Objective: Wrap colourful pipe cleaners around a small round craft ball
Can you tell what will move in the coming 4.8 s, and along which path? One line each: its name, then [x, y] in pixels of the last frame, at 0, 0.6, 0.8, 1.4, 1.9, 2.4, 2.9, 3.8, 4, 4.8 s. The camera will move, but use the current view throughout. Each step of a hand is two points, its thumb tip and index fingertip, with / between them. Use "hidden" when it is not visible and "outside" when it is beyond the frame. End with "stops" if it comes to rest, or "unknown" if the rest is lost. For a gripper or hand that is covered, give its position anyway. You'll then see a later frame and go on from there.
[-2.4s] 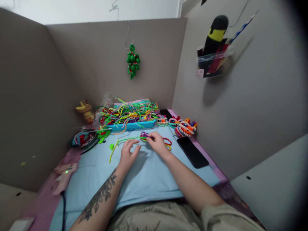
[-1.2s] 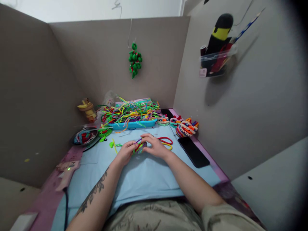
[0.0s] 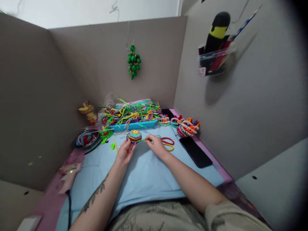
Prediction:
green pipe cleaner: [145, 141] [146, 135] [145, 134] [147, 132] [147, 132] [149, 136] [148, 138] [149, 139] [148, 140] [142, 141]
left hand: [130, 140]/[130, 137] [127, 141]/[127, 137] [129, 141]/[128, 137] [131, 141]/[131, 139] [133, 142]/[132, 138] [136, 142]/[135, 138] [136, 142]/[134, 139] [135, 141]/[134, 140] [134, 140]/[134, 140] [137, 142]/[132, 139]
right hand: [146, 140]/[145, 141] [149, 137]/[149, 138] [148, 136]/[149, 136] [147, 136]/[149, 136] [147, 137]/[150, 137] [143, 141]/[145, 142] [142, 141]/[145, 141] [144, 141]/[146, 142] [144, 142]/[145, 143] [143, 144]/[142, 139]

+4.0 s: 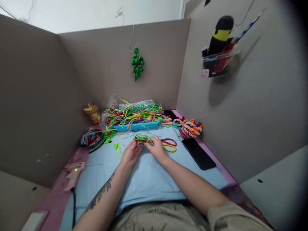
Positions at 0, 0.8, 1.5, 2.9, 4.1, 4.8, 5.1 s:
multicoloured woven craft ball: [141, 139] [139, 139] [143, 141] [143, 141] [146, 142] stops
green pipe cleaner: [150, 141] [145, 142] [145, 144] [146, 132] [154, 138] [160, 131] [162, 137]
left hand: [137, 141]/[137, 140] [140, 143]/[135, 139] [144, 147]/[139, 141] [142, 144]/[136, 139] [147, 148]/[145, 143] [148, 147]/[145, 141] [149, 147]/[144, 140]
right hand: [146, 143]/[147, 144] [146, 144]/[144, 140] [145, 143]/[142, 143] [147, 145]/[146, 146] [147, 139]/[149, 141] [151, 136]/[149, 134] [147, 142]/[144, 142]

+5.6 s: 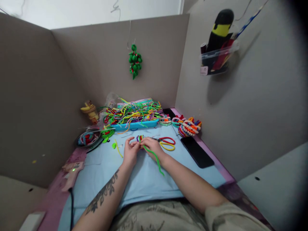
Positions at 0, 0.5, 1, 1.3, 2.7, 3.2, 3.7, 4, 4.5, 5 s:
multicoloured woven craft ball: [141, 139] [141, 139] [135, 136] [141, 139] [139, 140] [133, 138] [127, 135] [132, 139] [137, 140] [138, 141]
green pipe cleaner: [154, 156] [153, 164] [148, 157] [152, 164] [154, 152] [144, 153] [139, 148] [142, 137] stops
left hand: [140, 142]/[134, 139] [140, 143]/[134, 140] [135, 141]/[129, 136] [140, 144]/[136, 139] [140, 144]/[135, 137] [132, 140]/[128, 136] [127, 138]/[123, 134] [131, 139]/[127, 135] [136, 142]/[132, 137] [136, 142]/[131, 138]
right hand: [142, 145]/[140, 147] [142, 149]/[141, 151] [145, 145]/[139, 145] [147, 141]/[145, 136] [143, 147]/[141, 147] [143, 151]/[137, 153] [142, 152]/[141, 150] [144, 141]/[145, 142] stops

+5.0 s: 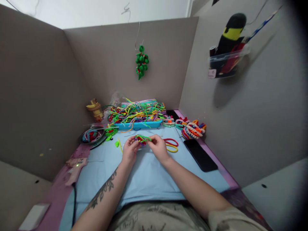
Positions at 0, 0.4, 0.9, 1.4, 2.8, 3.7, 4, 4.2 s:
multicoloured woven craft ball: [141, 140] [142, 139] [140, 139] [140, 137] [144, 139] [147, 143] stops
green pipe cleaner: [146, 139] [145, 141] [146, 142] [143, 144] [144, 146] [154, 139] [158, 135] [147, 134]
left hand: [139, 141]/[135, 137] [138, 141]/[135, 137] [138, 141]/[134, 137] [140, 142]/[135, 136] [143, 143]/[138, 136] [147, 149]/[144, 139] [149, 146]/[144, 139] [147, 144]/[142, 138]
right hand: [147, 141]/[148, 141] [146, 143]/[147, 145] [146, 145]/[145, 145] [145, 149]/[145, 151] [145, 150]/[145, 153] [159, 132]/[158, 134] [164, 128]/[163, 129] [154, 136]/[152, 133]

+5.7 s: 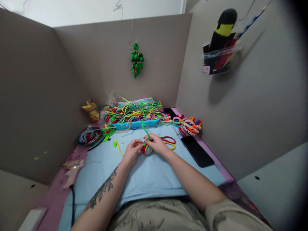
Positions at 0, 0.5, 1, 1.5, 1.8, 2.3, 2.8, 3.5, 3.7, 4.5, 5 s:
multicoloured woven craft ball: [147, 148] [149, 148] [145, 146] [140, 142] [140, 142] [139, 136] [144, 138] [135, 135] [136, 134] [137, 138] [134, 136]
green pipe cleaner: [145, 131] [146, 130] [142, 142] [139, 149] [135, 156] [137, 157] [141, 160] [139, 156] [146, 153] [142, 142] [141, 147]
left hand: [144, 144]/[142, 143] [146, 145]/[143, 142] [144, 143]/[139, 141] [141, 142]/[136, 140] [140, 141]/[134, 140] [138, 140]/[136, 137] [140, 142]/[139, 143] [138, 140]/[136, 140] [137, 139]/[136, 139] [142, 142]/[140, 138] [136, 139]/[134, 138]
right hand: [145, 141]/[145, 142] [149, 141]/[149, 143] [147, 143]/[144, 145] [143, 149]/[141, 151] [141, 149]/[141, 152] [146, 144]/[143, 139] [142, 143]/[146, 132] [139, 147]/[143, 142] [141, 144]/[142, 143] [142, 143]/[143, 145] [141, 150]/[141, 149]

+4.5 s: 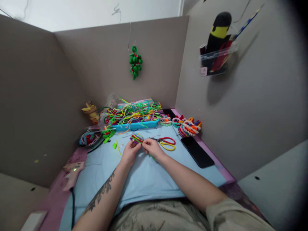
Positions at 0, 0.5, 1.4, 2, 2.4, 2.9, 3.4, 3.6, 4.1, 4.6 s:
multicoloured woven craft ball: [137, 139] [134, 137] [136, 139] [137, 138] [137, 137] [138, 138] [140, 137] [141, 137] [144, 139] [141, 137]
left hand: [142, 144]/[140, 139] [136, 140]/[133, 139] [137, 142]/[135, 141] [135, 141]/[132, 140] [137, 141]/[134, 140] [140, 142]/[137, 141] [143, 146]/[143, 145] [143, 147]/[143, 145] [144, 146]/[144, 146] [141, 143]/[139, 142]
right hand: [142, 144]/[143, 146] [141, 152]/[141, 150] [142, 145]/[140, 145] [142, 144]/[142, 146] [143, 146]/[144, 147] [140, 146]/[143, 147] [144, 143]/[140, 140] [144, 143]/[141, 143] [147, 139]/[145, 137] [144, 145]/[143, 147]

